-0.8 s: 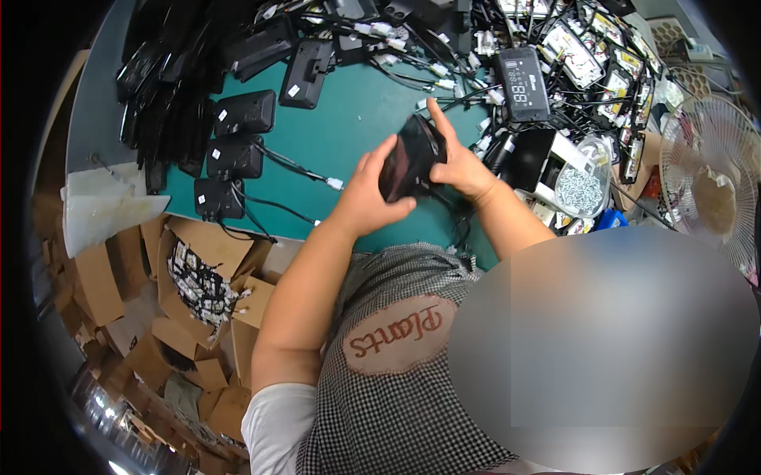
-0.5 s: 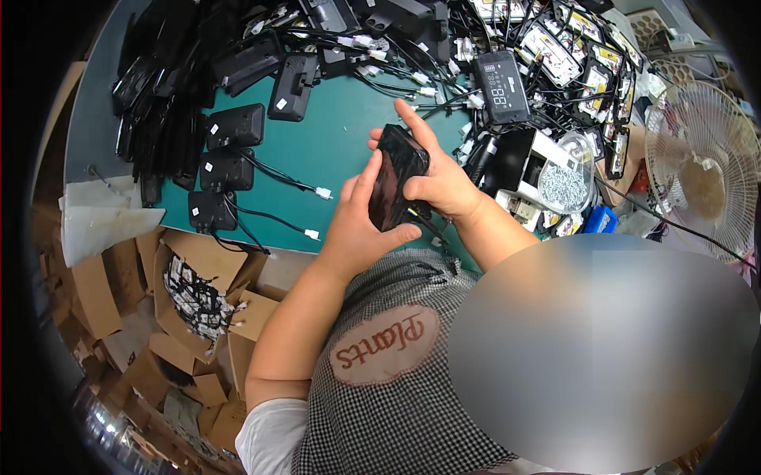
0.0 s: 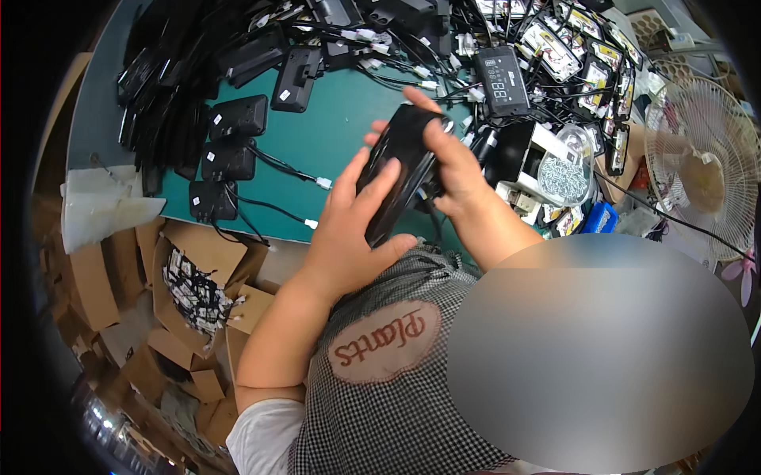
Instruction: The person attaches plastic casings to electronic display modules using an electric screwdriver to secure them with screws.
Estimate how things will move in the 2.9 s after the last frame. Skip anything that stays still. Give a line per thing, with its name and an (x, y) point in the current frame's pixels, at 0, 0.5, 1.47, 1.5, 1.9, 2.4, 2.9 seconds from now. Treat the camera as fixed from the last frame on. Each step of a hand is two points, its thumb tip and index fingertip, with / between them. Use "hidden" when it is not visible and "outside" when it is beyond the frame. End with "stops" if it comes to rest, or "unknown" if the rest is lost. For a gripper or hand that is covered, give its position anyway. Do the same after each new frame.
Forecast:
black display module with cable: (402, 172) (373, 167) (319, 182) (319, 179) (316, 187) (268, 210) (270, 207)
left hand: (410, 239)/(388, 165) (369, 185)/(337, 171) (312, 232)/(307, 221) (306, 230)/(296, 217) (286, 251)/(272, 238) (261, 242)/(246, 228) (297, 230)/(277, 206)
right hand: (432, 127)/(403, 97) (419, 91)/(411, 114) (328, 181)/(329, 171) (329, 173)/(329, 164) (323, 183)/(324, 171) (277, 207)/(273, 189) (311, 115)/(312, 110)

